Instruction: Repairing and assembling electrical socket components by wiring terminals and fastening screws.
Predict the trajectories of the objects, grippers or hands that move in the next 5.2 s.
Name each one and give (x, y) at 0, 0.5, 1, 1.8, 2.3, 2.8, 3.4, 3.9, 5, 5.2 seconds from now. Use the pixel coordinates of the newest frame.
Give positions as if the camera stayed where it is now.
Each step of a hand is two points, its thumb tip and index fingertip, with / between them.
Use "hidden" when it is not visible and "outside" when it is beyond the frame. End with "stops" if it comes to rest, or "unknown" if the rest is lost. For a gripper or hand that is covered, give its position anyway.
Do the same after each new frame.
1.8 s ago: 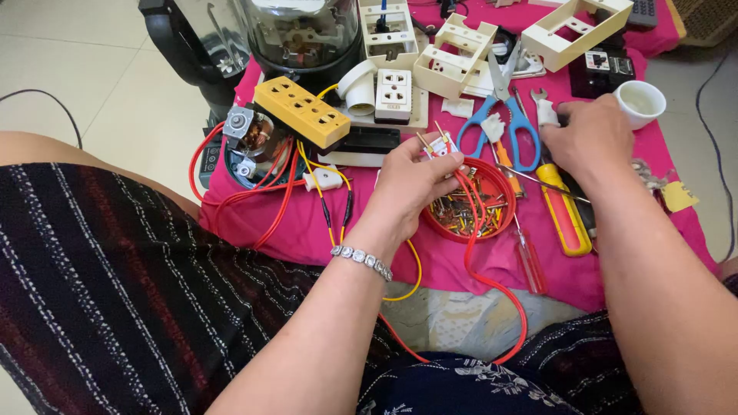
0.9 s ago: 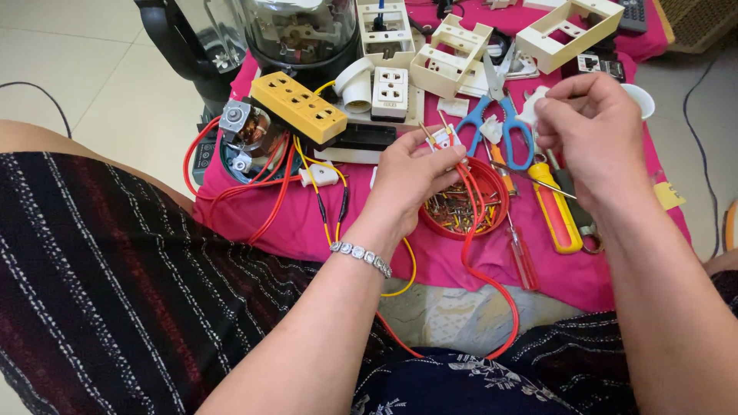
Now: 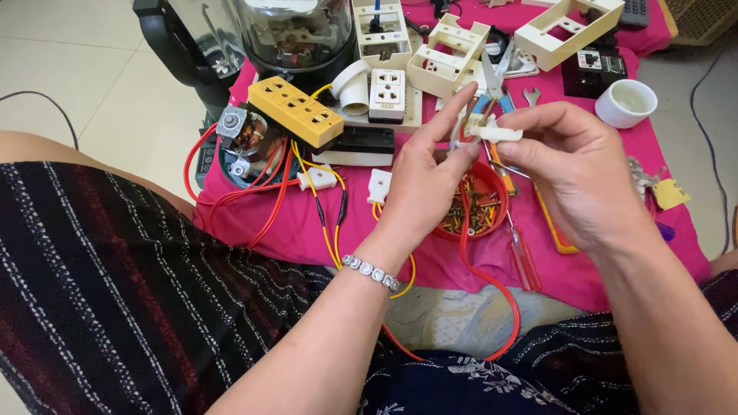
white plug body with red cord: (466, 133) (455, 128) (468, 128) (485, 134) (491, 137) (490, 145) (498, 139) (487, 128) (413, 131) (416, 132)
white plug cover: (496, 134) (584, 106) (576, 107) (490, 131) (495, 134) (493, 142) (499, 137) (488, 126) (415, 130) (417, 131)
left hand: (473, 153)/(475, 85) (459, 150)/(446, 114) (470, 153)/(456, 115) (486, 153)/(478, 123) (488, 154)/(491, 116) (486, 157)/(485, 122) (466, 130)/(519, 180) (472, 142)/(476, 145) (401, 144)/(402, 140) (400, 145)/(402, 139)
right hand: (509, 149)/(510, 123) (586, 116)/(570, 98) (579, 126)/(561, 88) (509, 140)/(505, 116) (514, 134)/(508, 123) (517, 128)/(492, 132) (528, 124)/(510, 115) (529, 124)/(500, 133) (477, 206)/(461, 195) (460, 206)/(436, 202)

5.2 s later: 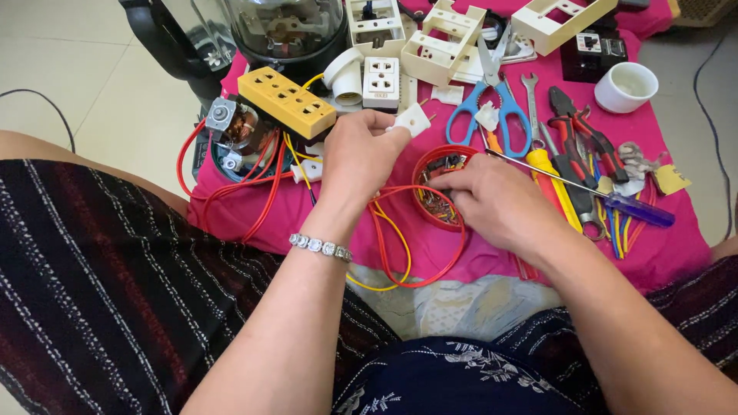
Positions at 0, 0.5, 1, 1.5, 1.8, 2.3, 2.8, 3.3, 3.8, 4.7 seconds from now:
white plug body with red cord: (412, 121) (412, 136) (411, 137) (416, 135) (415, 135) (424, 134) (441, 138) (447, 138) (452, 139) (406, 114)
white plug cover: (413, 120) (413, 136) (412, 137) (417, 135) (416, 135) (425, 133) (441, 137) (447, 137) (452, 138) (407, 112)
left hand: (396, 135)/(398, 129) (398, 147)/(395, 142) (394, 146)/(390, 142) (402, 145)/(398, 141) (400, 146)/(396, 142) (413, 147)/(408, 146) (434, 156)/(430, 155) (440, 156)/(439, 153) (444, 158)/(442, 153) (399, 118)/(409, 121)
right hand: (458, 196)/(434, 192) (476, 180)/(447, 171) (453, 182)/(441, 177) (450, 176)/(439, 174) (439, 176)/(432, 173) (447, 140)/(447, 135) (443, 142)/(467, 117) (448, 138)/(465, 108) (452, 135)/(455, 109) (526, 182)/(501, 184)

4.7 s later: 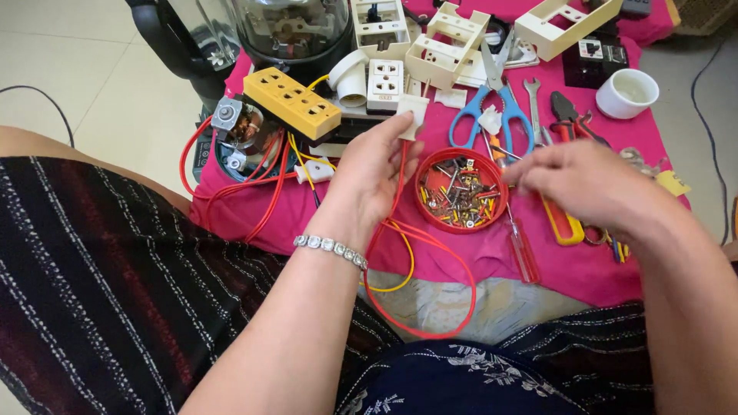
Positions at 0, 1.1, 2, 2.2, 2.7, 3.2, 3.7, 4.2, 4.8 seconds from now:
white plug body with red cord: (411, 115) (421, 124) (421, 126) (422, 126) (422, 128) (429, 131) (439, 137) stops
white plug cover: (412, 113) (423, 122) (422, 124) (424, 124) (423, 126) (430, 130) (440, 136) stops
left hand: (404, 119)/(413, 123) (414, 126)/(420, 130) (414, 127)/(419, 133) (415, 128)/(421, 134) (426, 130)/(412, 138) (432, 132)/(420, 135) (433, 144)/(437, 143) (440, 146)/(428, 144) (440, 147)/(428, 144)
right hand: (530, 185)/(505, 186) (517, 190)/(491, 187) (519, 179)/(496, 181) (510, 185)/(500, 183) (501, 187)/(498, 192) (504, 179)/(502, 185) (512, 181)/(503, 183) (489, 187)/(482, 182) (482, 191)/(477, 187)

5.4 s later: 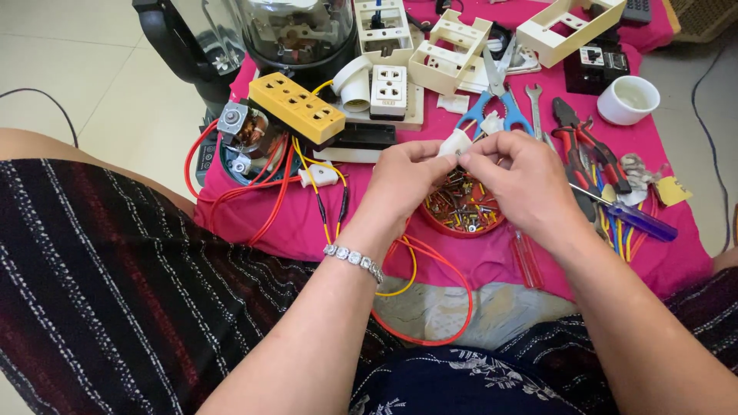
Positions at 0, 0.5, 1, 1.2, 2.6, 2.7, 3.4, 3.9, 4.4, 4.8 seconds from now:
white plug body with red cord: (455, 145) (458, 145) (440, 137) (428, 136) (421, 134) (421, 134) (422, 135) (419, 128) (415, 122) (405, 118)
white plug cover: (455, 143) (458, 143) (441, 135) (429, 135) (423, 134) (423, 134) (424, 135) (421, 128) (417, 122) (408, 119)
red-handled screwdriver: (525, 257) (525, 257) (525, 257) (525, 257) (576, 224) (567, 225) (561, 224) (564, 232) (554, 220) (553, 211)
left hand: (459, 159)/(445, 149) (459, 163)/(450, 151) (433, 151)/(437, 143) (421, 149)/(425, 140) (419, 146)/(415, 137) (420, 145)/(415, 138) (420, 148)/(415, 139) (418, 141)/(414, 127) (410, 137)/(408, 120) (402, 132)/(399, 116)
right hand: (468, 166)/(470, 164) (468, 159)/(473, 156) (523, 142)/(532, 145) (528, 188)/(543, 191) (552, 232)/(528, 214) (542, 234)/(524, 214) (537, 232)/(523, 218) (543, 207)/(517, 213) (540, 209)/(524, 224) (535, 216)/(528, 224)

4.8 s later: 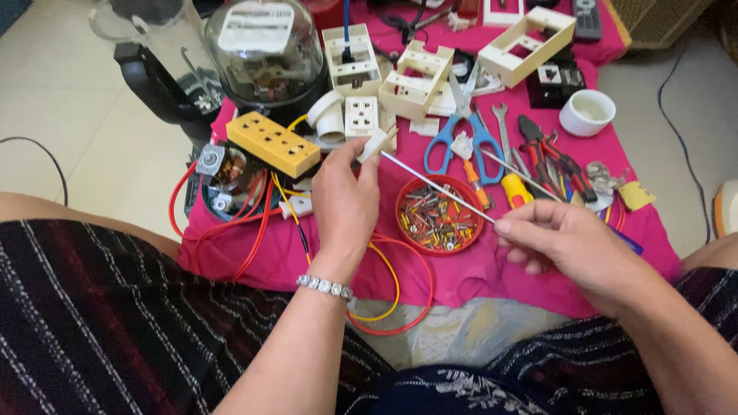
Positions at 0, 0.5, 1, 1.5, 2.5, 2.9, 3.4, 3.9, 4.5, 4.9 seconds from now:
right hand: (507, 229)/(501, 237) (508, 224)/(502, 237) (510, 217)/(501, 239) (508, 215)/(501, 241) (510, 215)/(501, 239) (504, 226)/(500, 225) (500, 230)/(496, 226) (500, 229)/(498, 225) (506, 225)/(498, 217) (516, 211)/(499, 226)

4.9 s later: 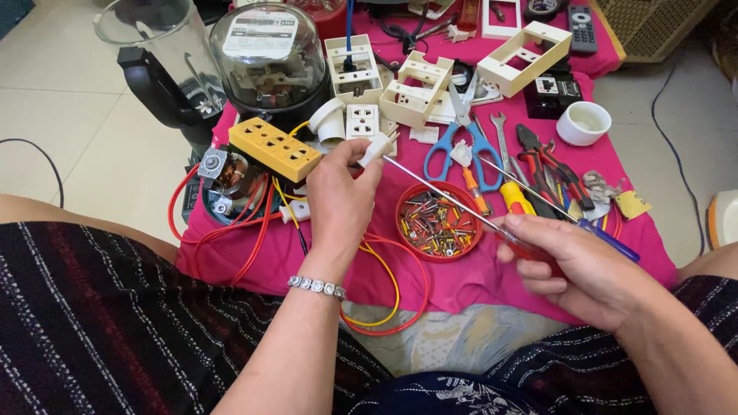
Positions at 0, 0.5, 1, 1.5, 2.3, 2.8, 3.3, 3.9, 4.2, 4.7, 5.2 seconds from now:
white plug body with red cord: (376, 149) (378, 149) (380, 149) (381, 148) (382, 145) (383, 145) (394, 147) (486, 197) (487, 198) (380, 149) (386, 151)
white plug cover: (378, 149) (380, 149) (382, 149) (383, 148) (384, 145) (385, 145) (396, 147) (487, 199) (487, 200) (381, 149) (387, 151)
red-handled screwdriver: (511, 239) (513, 244) (509, 253) (510, 251) (509, 246) (515, 251) (529, 241) (535, 222) (534, 220) (527, 217) (497, 244)
left hand: (375, 165)/(368, 148) (377, 165)/(368, 145) (379, 164)/(371, 146) (378, 165)/(374, 145) (380, 164)/(376, 143) (389, 157)/(379, 145) (392, 166)/(391, 141) (465, 208)/(483, 185) (465, 212)/(490, 183) (383, 164)/(377, 150) (386, 168)/(382, 153)
right hand: (513, 218)/(496, 232) (512, 221)/(489, 228) (504, 228)/(475, 238) (505, 222)/(481, 234) (502, 231)/(486, 234) (501, 215)/(474, 238) (513, 200)/(486, 221) (507, 194)/(505, 188) (507, 191)/(502, 187) (514, 203)/(501, 217) (491, 235)/(497, 213)

